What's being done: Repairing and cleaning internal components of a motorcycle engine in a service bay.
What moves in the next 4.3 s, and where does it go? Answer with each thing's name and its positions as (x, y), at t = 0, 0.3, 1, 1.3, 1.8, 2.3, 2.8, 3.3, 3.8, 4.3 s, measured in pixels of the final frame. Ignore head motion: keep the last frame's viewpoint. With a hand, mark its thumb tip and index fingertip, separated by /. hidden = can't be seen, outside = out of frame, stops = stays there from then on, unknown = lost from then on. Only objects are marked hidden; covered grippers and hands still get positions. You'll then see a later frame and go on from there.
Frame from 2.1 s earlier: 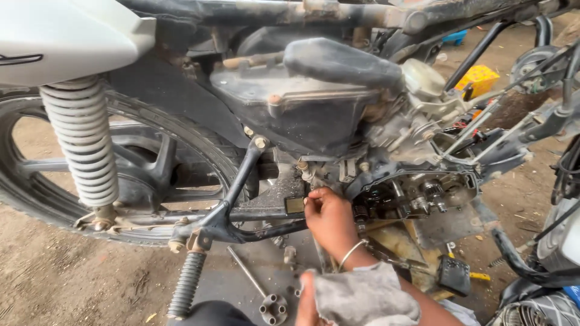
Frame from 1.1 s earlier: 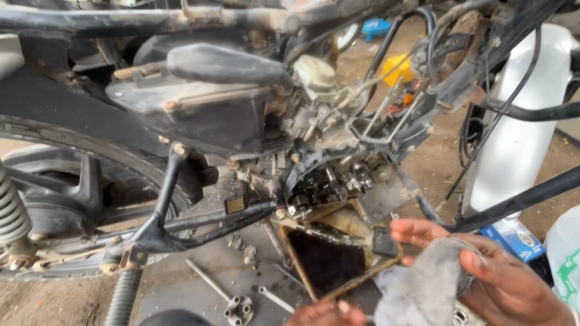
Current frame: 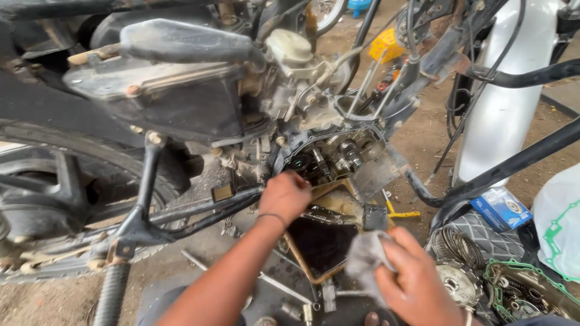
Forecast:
grey cleaning rag: (367, 258) (302, 246) (324, 219) (325, 208) (357, 176) (313, 191) (321, 192) (302, 211) (303, 195) (298, 211)
left hand: (306, 184)/(304, 184) (292, 183)/(286, 182) (314, 240)/(316, 236) (296, 249)/(313, 230) (296, 263)/(306, 241) (303, 261)/(316, 245) (291, 253)/(310, 234) (275, 234)/(298, 227) (255, 215)/(280, 206) (248, 206)/(268, 192)
right hand: (377, 266)/(367, 244) (309, 229)/(308, 215) (334, 216)/(323, 201) (323, 208)/(336, 195) (344, 187)/(360, 168) (313, 204)/(322, 187) (321, 201)/(334, 176) (297, 215)/(295, 207) (285, 215)/(292, 201) (289, 223)/(295, 204)

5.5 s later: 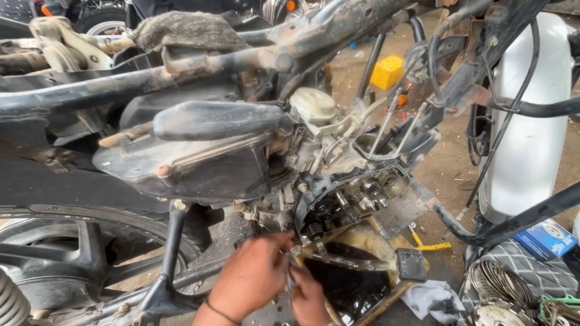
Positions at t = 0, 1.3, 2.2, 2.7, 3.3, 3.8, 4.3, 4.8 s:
grey cleaning rag: (293, 270) (327, 220) (399, 183) (462, 226) (407, 204) (385, 196) (399, 206) (408, 221)
left hand: (282, 259)/(290, 237) (279, 266)/(292, 244) (267, 277)/(284, 256) (265, 274)/(284, 253) (288, 273)/(294, 261) (291, 271)/(297, 259) (287, 272)/(293, 256) (294, 275)/(298, 261)
right hand: (298, 285)/(291, 260) (328, 250)/(323, 227) (402, 206)/(392, 187) (434, 245)/(422, 225) (408, 226)/(405, 213) (392, 215)/(392, 206) (402, 223)/(403, 209) (409, 239)/(403, 225)

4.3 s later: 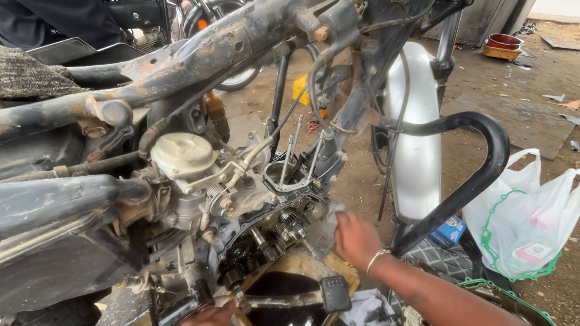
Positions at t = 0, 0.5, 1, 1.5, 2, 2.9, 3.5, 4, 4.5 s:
grey cleaning rag: (333, 216) (345, 227) (321, 238) (328, 232) (326, 207) (319, 237) (322, 232) (325, 232) (338, 257)
left hand: (227, 314)/(233, 292) (235, 316)/(239, 297) outside/(243, 302) outside/(244, 302) (238, 319)/(248, 289) (246, 319)/(250, 289) (239, 311)/(244, 278) (244, 307)/(250, 278) (341, 299)/(320, 275)
right hand: (339, 232)/(337, 217) (348, 246)/(341, 232) (335, 254)/(325, 242) (325, 227)/(329, 218) (319, 208)/(327, 208) (318, 208)/(318, 214) (316, 209)/(318, 212) (319, 212)/(321, 217) (353, 236)/(341, 241)

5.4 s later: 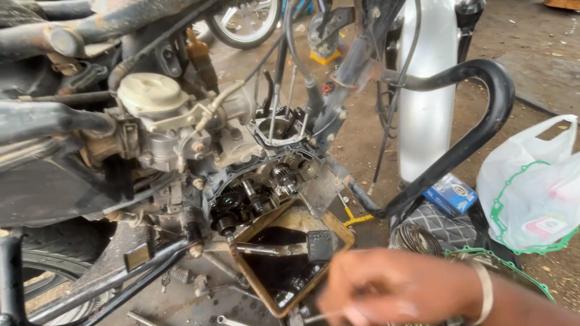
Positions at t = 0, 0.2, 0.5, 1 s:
grey cleaning rag: (336, 283) (339, 298) (271, 317) hidden
right hand: outside outside/(290, 317) outside/(281, 265) outside/(265, 305)

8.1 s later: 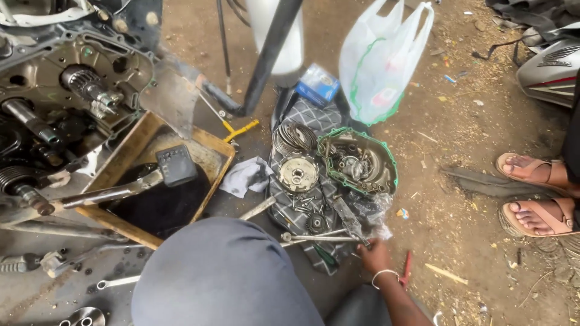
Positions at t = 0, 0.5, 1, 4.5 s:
flat metal scraper: (350, 220) (355, 233) (26, 141) (146, 203)
right hand: (359, 247)/(371, 243) (391, 235)/(375, 240) (187, 258)/(182, 226) (223, 263)/(232, 269)

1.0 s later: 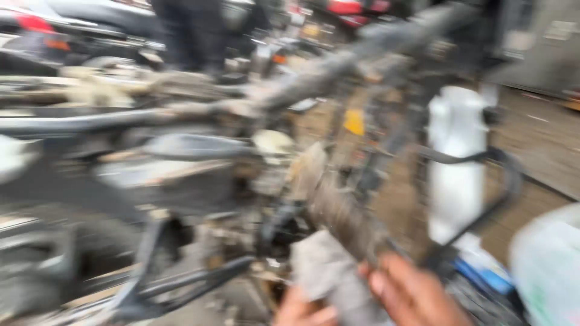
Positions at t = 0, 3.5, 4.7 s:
flat metal scraper: (340, 213) (334, 254) (316, 247)
left hand: outside/(323, 285) (276, 241)/(294, 242) (315, 260)/(322, 245)
right hand: (381, 279)/(373, 268) (367, 310)/(368, 319) (345, 308)/(339, 313)

